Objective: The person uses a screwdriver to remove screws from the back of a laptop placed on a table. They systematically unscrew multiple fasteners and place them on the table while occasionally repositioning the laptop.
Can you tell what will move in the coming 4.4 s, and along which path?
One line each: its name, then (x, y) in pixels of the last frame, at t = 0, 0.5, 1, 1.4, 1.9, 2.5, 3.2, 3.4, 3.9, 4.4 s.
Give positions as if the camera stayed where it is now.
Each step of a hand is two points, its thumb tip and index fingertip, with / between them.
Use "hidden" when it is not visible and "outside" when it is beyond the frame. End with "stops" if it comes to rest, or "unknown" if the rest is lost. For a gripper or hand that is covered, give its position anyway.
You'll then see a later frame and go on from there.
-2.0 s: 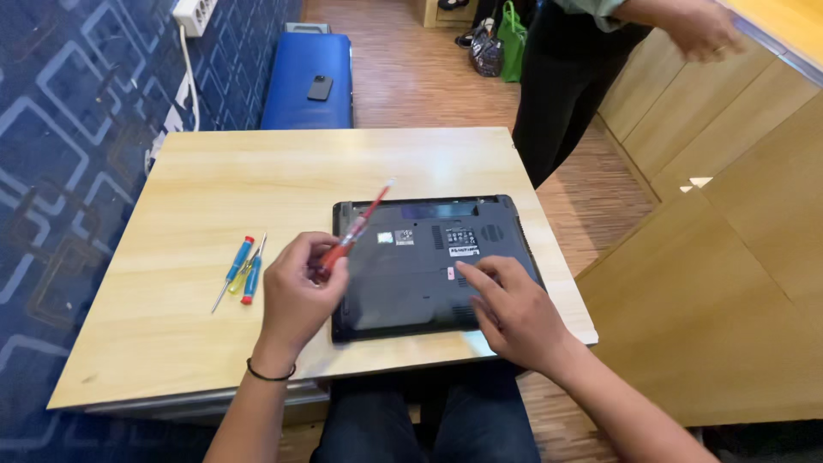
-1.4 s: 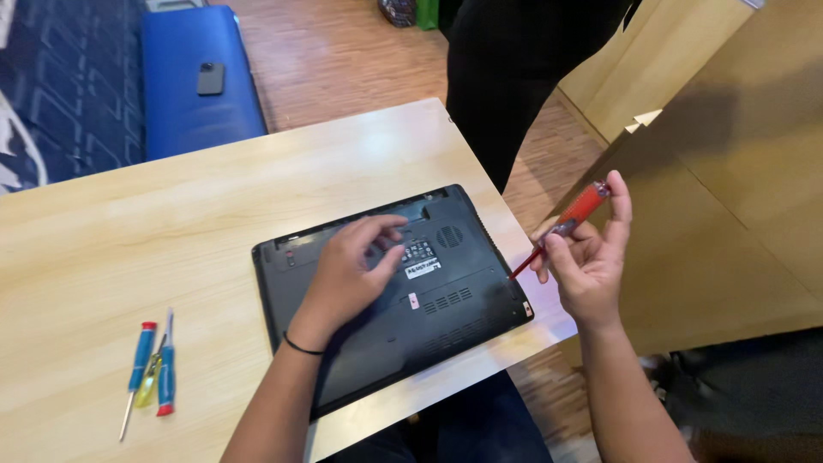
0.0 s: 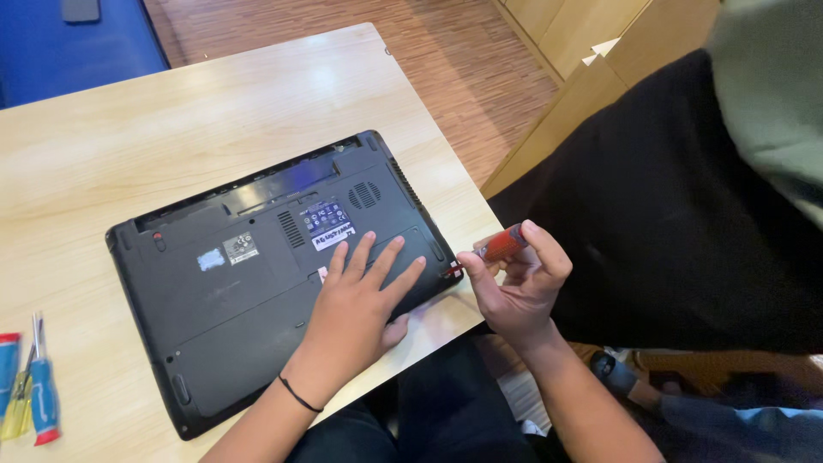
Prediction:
red-handled screwdriver: (496, 247) (488, 248) (488, 238) (480, 239) (488, 239) (490, 242) (488, 234) (491, 237) (480, 233) (487, 242)
left hand: (399, 319)/(422, 263) (431, 263)/(447, 242) (483, 257)/(488, 242) (494, 263)/(487, 253) (498, 266)/(483, 246) (483, 257)/(483, 251) (487, 265)/(486, 261) (490, 267)/(482, 258) (438, 272)/(452, 246) (436, 272)/(452, 247)
right hand: (465, 256)/(532, 221) (465, 263)/(510, 223) (478, 249)/(489, 216) (471, 252)/(481, 211) (476, 243)/(488, 205) (498, 244)/(491, 218) (478, 238)/(479, 194) (473, 240)/(496, 191) (468, 238)/(477, 193) (477, 237)/(469, 216)

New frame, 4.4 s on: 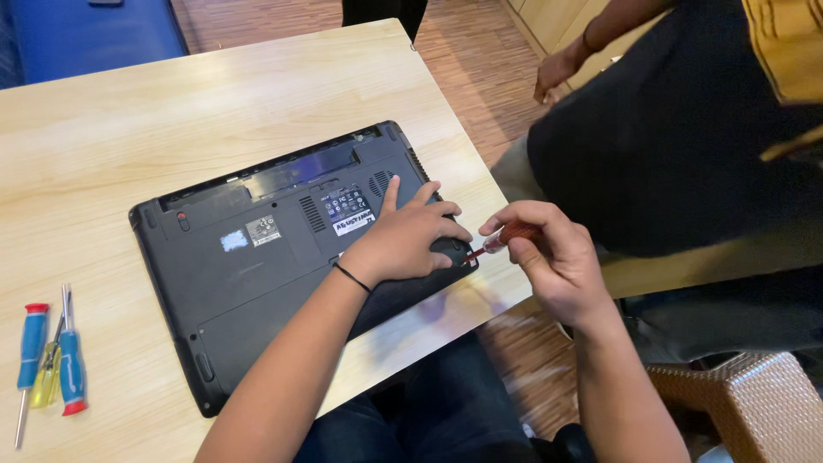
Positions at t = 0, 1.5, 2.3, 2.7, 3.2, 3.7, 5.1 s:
red-handled screwdriver: (504, 238) (493, 216) (480, 222) (466, 222) (460, 198) (467, 208) (477, 207)
black laptop: (301, 262) (306, 284) (309, 297) stops
left hand: (449, 267)/(465, 243) (390, 256)/(379, 202) (384, 262)/(375, 209) (444, 242)/(469, 202) (468, 227)/(453, 212) (468, 235)/(461, 236) (479, 227)/(460, 217)
right hand: (495, 233)/(488, 212) (498, 216)/(519, 181) (469, 224)/(491, 187) (465, 216)/(451, 198) (451, 208)/(480, 177) (449, 210)/(469, 174) (446, 219)/(465, 168)

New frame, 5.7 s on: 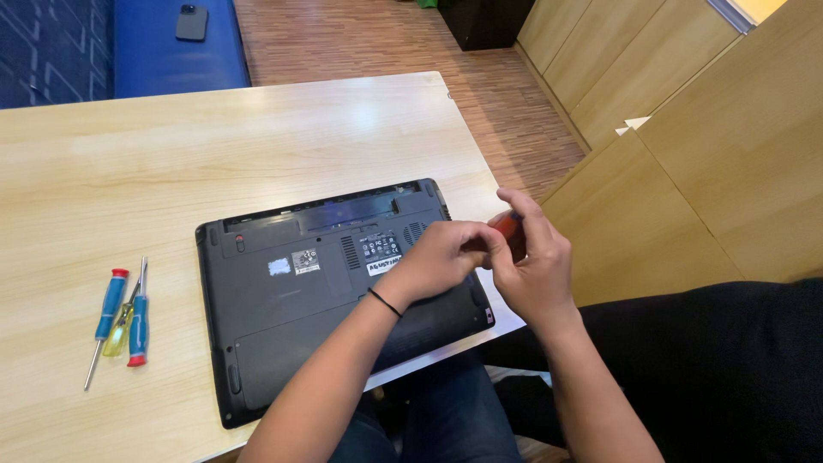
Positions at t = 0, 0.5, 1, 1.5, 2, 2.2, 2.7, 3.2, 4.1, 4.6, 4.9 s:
red-handled screwdriver: (503, 228) (529, 268) (515, 280) (525, 256) (522, 259) (526, 251) (472, 271) (424, 206) (340, 180) (338, 185) (337, 187)
black laptop: (342, 295) (342, 295) (342, 295) (342, 295) (342, 295) (342, 295) (349, 288) (374, 286) stops
left hand: (494, 256)/(496, 252) (456, 208)/(458, 197) (436, 200)/(446, 192) (383, 171)/(396, 162) (356, 170)/(368, 158) (269, 183)/(279, 163) (236, 236)/(252, 214) (296, 236)/(293, 215) (280, 239)/(297, 225) (246, 221)/(276, 213) (256, 217)/(278, 209)
right hand: (485, 226)/(501, 192) (554, 263)/(573, 259) (541, 278)/(550, 275) (563, 249)/(546, 249) (549, 248)/(546, 252) (563, 239)/(545, 239) (507, 259)/(505, 253) (445, 183)/(460, 161) (345, 192)/(342, 169) (330, 165)/(359, 179) (317, 190)/(339, 197)

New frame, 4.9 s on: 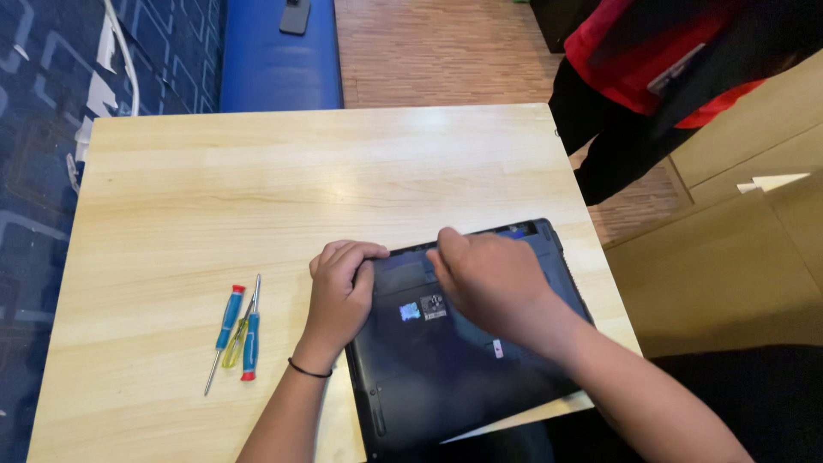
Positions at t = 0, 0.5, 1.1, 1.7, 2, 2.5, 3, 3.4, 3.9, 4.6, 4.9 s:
red-handled screwdriver: (457, 257) (452, 257) (478, 260) (488, 264) (483, 264) (478, 262) (466, 272) (468, 260) (476, 260) stops
left hand: (367, 265)/(389, 259) (459, 275)/(461, 271) (474, 278)/(471, 277) (472, 276)/(467, 277) (473, 278)/(465, 277) (475, 284)/(471, 271) (471, 290)/(455, 271) (475, 280)/(460, 274) (478, 290)/(471, 269) (470, 291)/(452, 280) (470, 282)/(472, 270)
right hand: (438, 259)/(457, 267) (453, 273)/(457, 272) (459, 253)/(468, 256) (466, 259)/(479, 254) (465, 260)/(477, 250) (460, 267)/(467, 248) (466, 284)/(448, 261) (453, 280)/(452, 240) (471, 259)/(484, 244) (466, 260)/(481, 245) (470, 266)/(476, 253)

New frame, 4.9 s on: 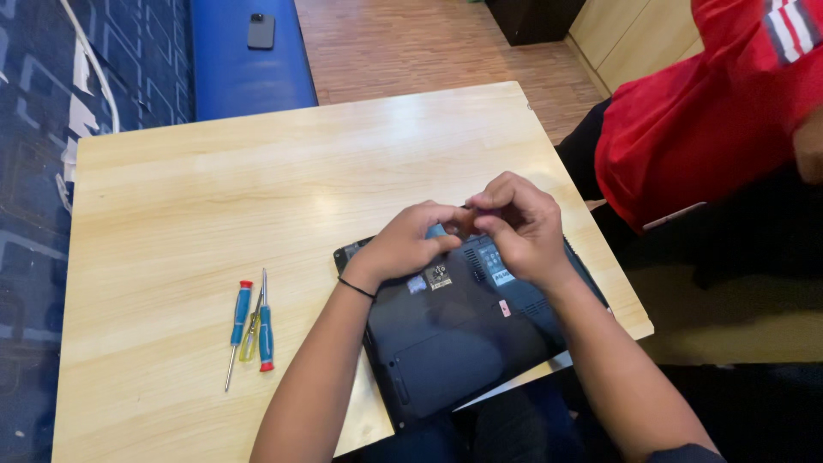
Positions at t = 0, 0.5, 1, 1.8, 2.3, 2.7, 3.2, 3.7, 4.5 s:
red-handled screwdriver: (471, 221) (468, 223) (481, 221) (474, 220) (474, 219) (474, 220) (470, 220) (471, 222) (503, 197)
left hand: (469, 241)/(470, 231) (476, 247)/(460, 232) (476, 248)/(459, 234) (457, 283)/(448, 253) (453, 281)/(453, 248) (451, 277)/(448, 244) (447, 270)/(453, 241) (445, 269)/(446, 253) (443, 270)/(448, 250)
right hand: (468, 218)/(472, 206) (474, 219)/(465, 212) (467, 226)/(476, 196) (452, 232)/(452, 228) (454, 230)/(444, 230) (463, 232)/(447, 228) (451, 244)/(453, 206) (449, 198)/(448, 236) (480, 172)/(499, 211)

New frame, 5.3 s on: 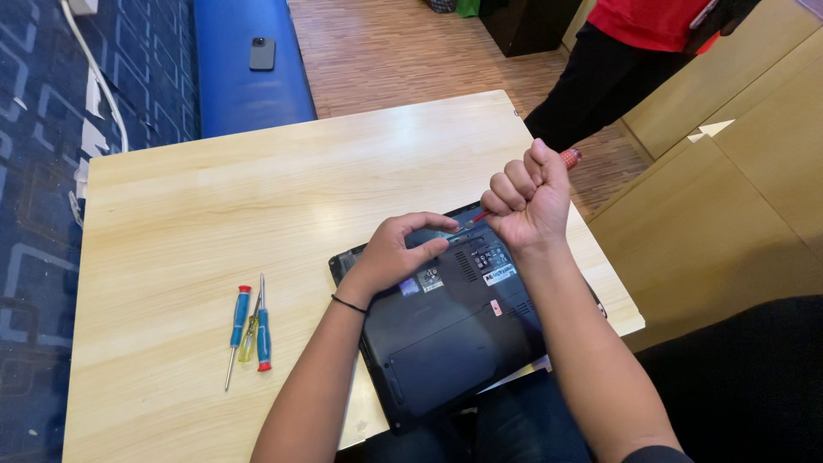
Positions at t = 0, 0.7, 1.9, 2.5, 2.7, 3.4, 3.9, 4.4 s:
red-handled screwdriver: (530, 181) (500, 207) (503, 197) (484, 283) (496, 307) (486, 315) (490, 313) (479, 313)
left hand: (452, 243)/(456, 222) (437, 229)/(443, 223) (434, 222)/(446, 234) (391, 280)/(409, 274) (360, 342)/(375, 324) (369, 393)/(376, 370) (365, 374)/(372, 355) (364, 371)/(369, 352)
right hand: (535, 144)/(541, 185) (487, 191)/(468, 211) (483, 185)/(471, 204) (470, 269)/(471, 278) (474, 306)/(482, 296) (482, 316)/(521, 276) (484, 316)/(520, 277) (475, 320)/(513, 274)

